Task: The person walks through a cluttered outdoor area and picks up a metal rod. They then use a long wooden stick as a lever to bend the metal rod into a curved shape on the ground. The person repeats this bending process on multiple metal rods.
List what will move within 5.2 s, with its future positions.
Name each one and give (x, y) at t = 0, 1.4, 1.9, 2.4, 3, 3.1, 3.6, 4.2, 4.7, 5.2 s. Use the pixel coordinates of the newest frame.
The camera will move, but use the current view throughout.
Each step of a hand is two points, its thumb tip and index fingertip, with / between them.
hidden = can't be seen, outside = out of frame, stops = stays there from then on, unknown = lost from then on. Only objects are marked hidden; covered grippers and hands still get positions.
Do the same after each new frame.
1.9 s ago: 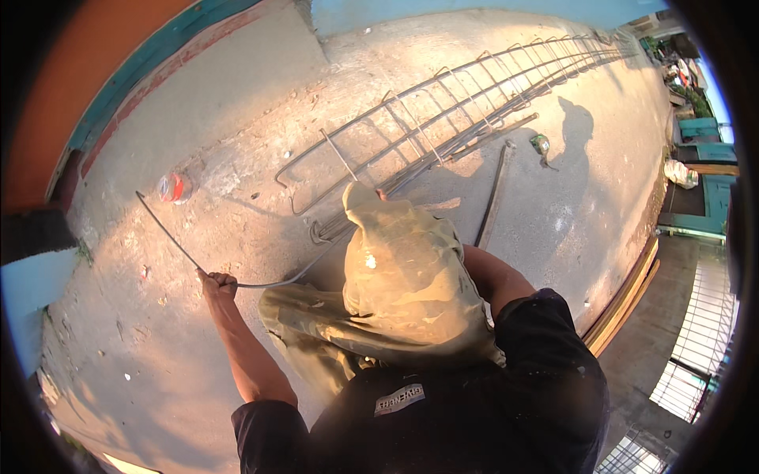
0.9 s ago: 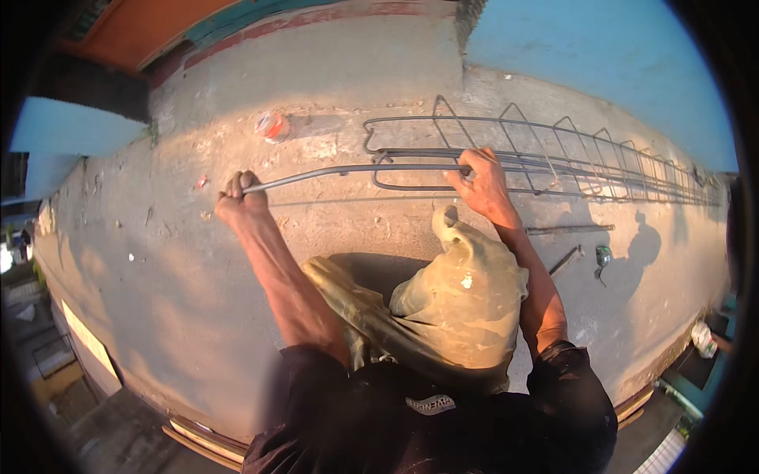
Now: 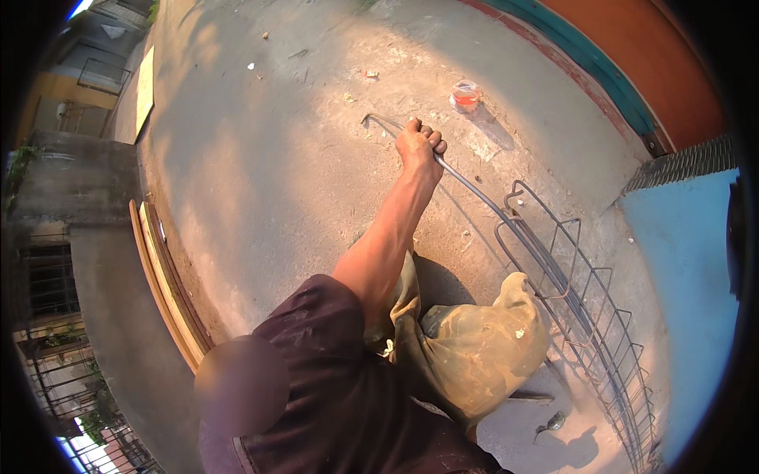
hooked steel rebar rod: (480, 196) (461, 146) (444, 128) (440, 119) (440, 115) (444, 115) (435, 116) (420, 117) (423, 119) (428, 118)
left hand: (410, 117)/(418, 127) (496, 152)/(518, 173) (498, 137)/(514, 159) (502, 120)/(521, 134) (495, 109)/(529, 130) (499, 110)/(532, 131) (475, 116)/(510, 130) (448, 121)/(479, 127) (450, 127)/(481, 130) (457, 132)/(491, 139)
right hand: (483, 392)/(485, 394) outside outside outside outside outside outside outside outside outside

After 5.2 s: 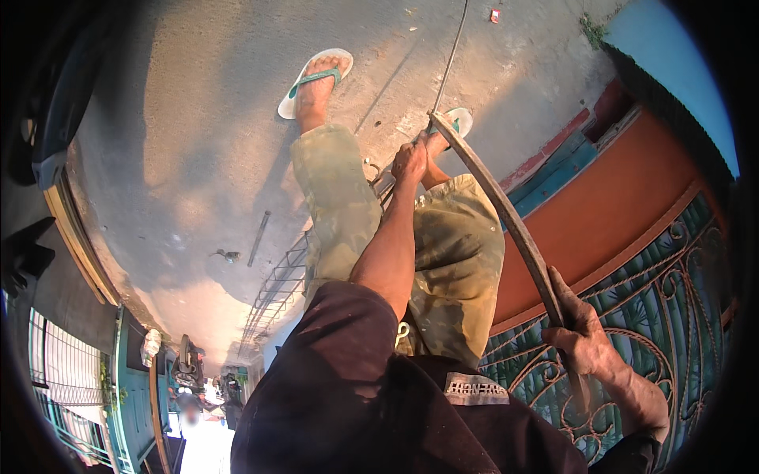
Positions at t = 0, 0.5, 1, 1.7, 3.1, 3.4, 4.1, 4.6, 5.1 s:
hooked steel rebar rod: (439, 95) (425, 88) (432, 88) (422, 88) (416, 98) (410, 101) (418, 87) (390, 92) (390, 92)
long flat bending lever bar: (525, 243) (516, 228) (517, 223) (460, 226) (424, 230) (398, 229) (378, 209) (450, 200) (462, 199)
left hand: (423, 133)/(420, 154) (419, 120)/(414, 146) (447, 118)/(428, 134) (424, 118)/(415, 130) (414, 140)/(404, 142) (402, 139)/(393, 141) (408, 124)/(406, 125) (370, 117)/(372, 126) (363, 136)/(359, 133)
right hand: (554, 339)/(556, 274) (543, 301)/(548, 250) (551, 334)/(551, 273) (469, 353)/(490, 299) (421, 344)/(437, 310) (383, 341)/(401, 319) (346, 313)/(364, 295) (468, 285)/(466, 262) (480, 278)/(485, 256)

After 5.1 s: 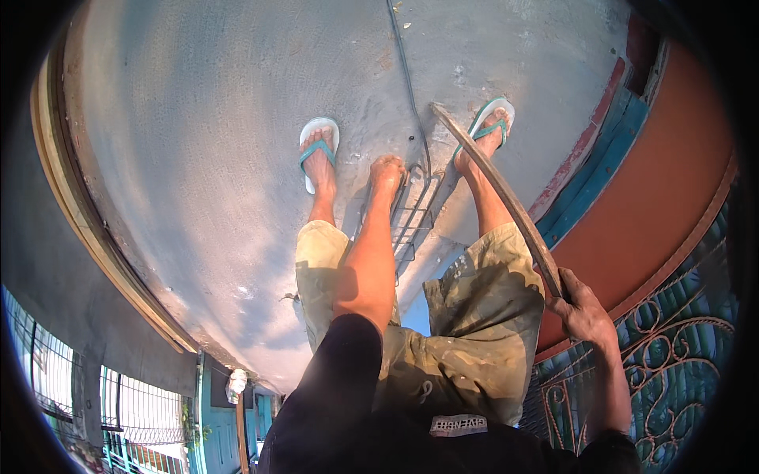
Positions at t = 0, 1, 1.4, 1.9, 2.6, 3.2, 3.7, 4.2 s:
hooked steel rebar rod: (415, 113) (415, 113) (415, 113) (415, 113) (415, 113) (415, 113) (415, 113) (406, 90)
long flat bending lever bar: (517, 211) (416, 227) (376, 237) (371, 228) (276, 139) (279, 153) (310, 211) (309, 217)
left hand: (398, 159)/(395, 157) (312, 141)/(302, 128) (331, 153)/(332, 135) (89, 351)/(99, 337) (332, 177)/(323, 159) (313, 202)/(294, 199) (393, 31)/(375, 16) outside
right hand: (552, 303)/(555, 273) (407, 301)/(405, 291) (359, 311)/(359, 313) (363, 290)/(347, 289) (265, 302)/(271, 279) (255, 286)/(268, 249) (288, 298)/(305, 288) (285, 304)/(297, 301)

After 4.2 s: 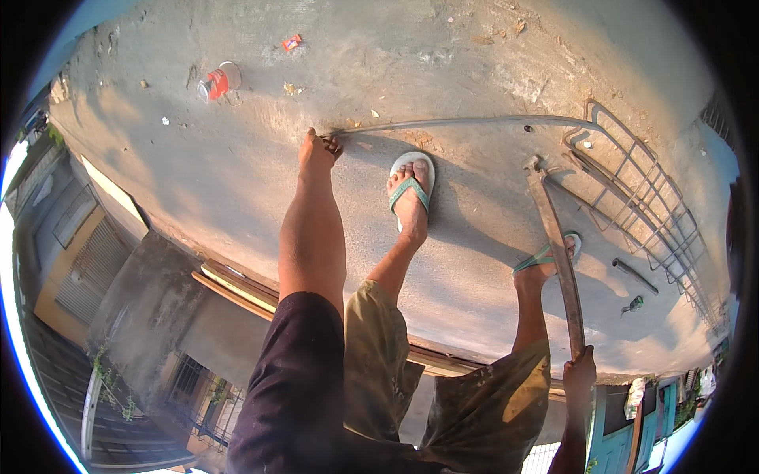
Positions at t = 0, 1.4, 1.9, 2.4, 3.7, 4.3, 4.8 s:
hooked steel rebar rod: (457, 121) (469, 134) (486, 152) (466, 104) (515, 144) (509, 129) (484, 99)
long flat bending lever bar: (562, 261) (552, 205) (552, 205) (552, 205) (552, 205) (550, 249) (623, 315)
left hand: (314, 126)/(327, 133) (310, 160)/(316, 166) (312, 176)/(315, 179) (317, 64)/(307, 79) (471, 92)/(476, 98) (480, 94)/(486, 104) (539, 127)/(542, 124)
right hand: (573, 363)/(583, 354) (588, 235)/(596, 213) (535, 161)/(548, 151) (544, 168)/(564, 168) (586, 257)/(596, 240) (581, 312)/(588, 297) (663, 422)/(673, 409)

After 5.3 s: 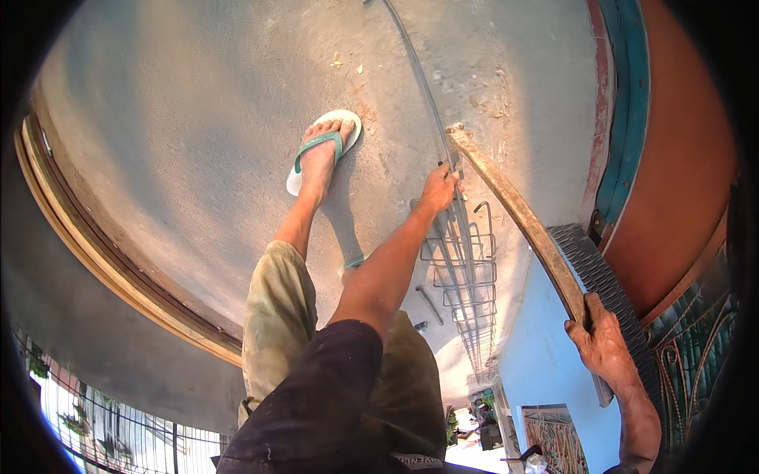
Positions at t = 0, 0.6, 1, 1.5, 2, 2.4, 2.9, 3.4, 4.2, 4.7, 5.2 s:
long flat bending lever bar: (546, 246) (535, 233) (515, 250) (508, 240) (494, 247) (495, 253) (493, 262) (491, 262) (454, 252) (455, 241) (464, 227)
left hand: (458, 172)/(461, 171) (463, 173)/(464, 178) (460, 171)/(461, 173) (462, 170)/(464, 174) (464, 166)/(463, 172) (504, 194)/(478, 193) (481, 200)/(477, 205) (469, 209)/(465, 214) (458, 215)/(445, 217) (444, 211)/(434, 208) (459, 205)/(444, 200)
right hand: (576, 325)/(586, 315) (581, 319)/(595, 292) (550, 324)/(563, 294) (544, 325)/(564, 284) (531, 338)/(552, 285) (507, 321)/(522, 277) (495, 324)/(513, 279) (478, 333)/(495, 292) (445, 316)/(462, 287) (456, 310)/(465, 280) (473, 282)/(480, 259)

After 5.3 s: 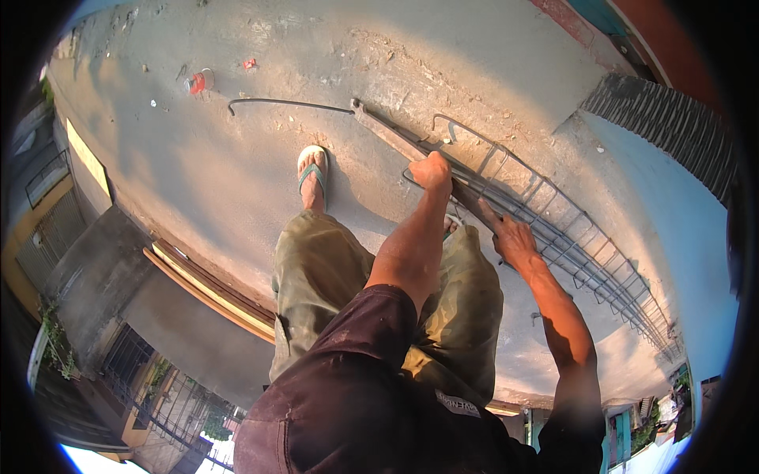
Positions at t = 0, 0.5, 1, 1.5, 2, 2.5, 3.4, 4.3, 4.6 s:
hooked steel rebar rod: (344, 110) (344, 110) (344, 110) (352, 184) (340, 200) (338, 197) (359, 191) (352, 199) (347, 203)
long flat bending lever bar: (436, 173) (390, 228) (407, 293) (362, 333) (372, 298) (378, 288) (392, 293) (384, 294) (367, 290)
left hand: (435, 158)/(430, 164) (376, 166)/(381, 181) (326, 128)/(327, 110) (311, 170)/(296, 172) (320, 188)/(316, 186) (301, 166)/(290, 161) (316, 171)/(328, 179) (310, 173)/(319, 179) (301, 180)/(316, 179)
right hand: (502, 240)/(484, 205) (388, 299)/(397, 263) (336, 395)/(355, 377) (312, 383)/(323, 375) (357, 386)/(370, 374) (368, 374)/(386, 353) (376, 375)/(402, 347) (346, 376)/(377, 346) (321, 363)/(352, 342)

